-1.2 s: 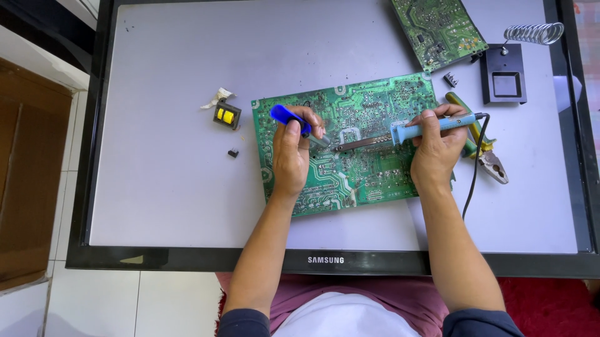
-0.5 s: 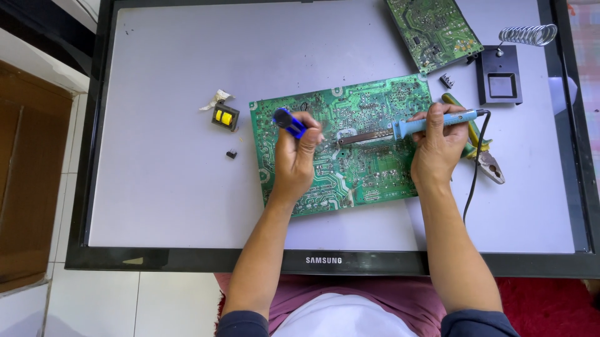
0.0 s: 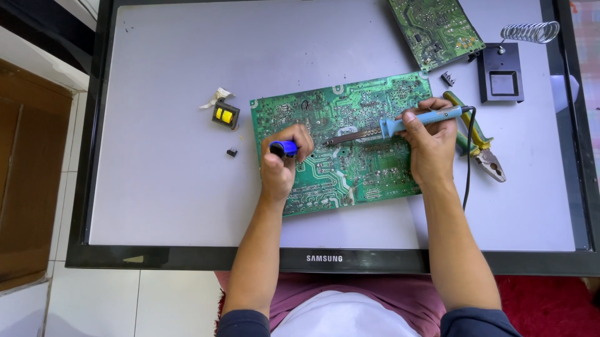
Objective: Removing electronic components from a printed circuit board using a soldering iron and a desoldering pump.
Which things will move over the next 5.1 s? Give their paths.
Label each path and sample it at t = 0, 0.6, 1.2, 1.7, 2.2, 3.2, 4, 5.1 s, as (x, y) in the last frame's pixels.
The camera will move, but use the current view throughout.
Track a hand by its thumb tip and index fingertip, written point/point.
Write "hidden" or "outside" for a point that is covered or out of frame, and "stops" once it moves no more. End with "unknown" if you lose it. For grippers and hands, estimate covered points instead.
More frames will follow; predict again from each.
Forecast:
light blue soldering iron: (397, 126) (398, 127) (398, 127) (398, 127) (398, 128) (410, 126) (402, 120) (399, 121)
blue desoldering pump: (289, 148) (285, 124) (273, 124) (285, 125) (291, 126) (297, 125) (288, 138) (293, 126)
left hand: (265, 156)/(301, 160) (286, 124)/(303, 126) (271, 124)/(289, 121) (284, 124)/(301, 125) (292, 125)/(308, 126) (303, 128)/(316, 124) (266, 143)/(306, 148) (290, 127)/(310, 130)
right hand: (409, 109)/(426, 105) (413, 108)/(429, 101) (409, 116)/(432, 100) (409, 117)/(434, 102) (410, 113)/(434, 108) (423, 109)/(444, 103) (425, 104)/(436, 101) (418, 106)/(434, 102)

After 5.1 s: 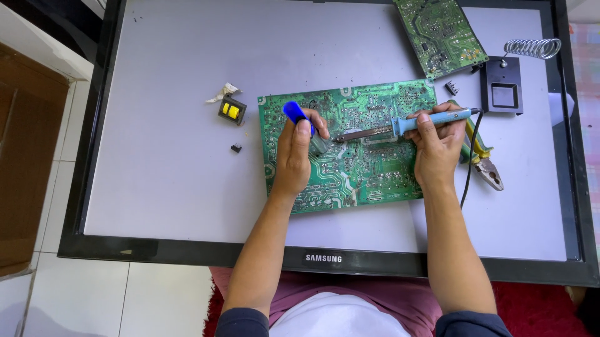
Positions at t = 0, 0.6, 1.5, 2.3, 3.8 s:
blue desoldering pump: (304, 124) (293, 109) (288, 101) (284, 101) (299, 105)
left hand: (301, 123)/(320, 128) (289, 109)/(308, 108) (284, 100)/(301, 98) (279, 100)/(296, 98) (297, 103)/(313, 103)
right hand: (424, 112)/(439, 109) (425, 114)/(449, 106) (433, 111)/(437, 122) (427, 113)/(433, 122) (421, 117)/(439, 124)

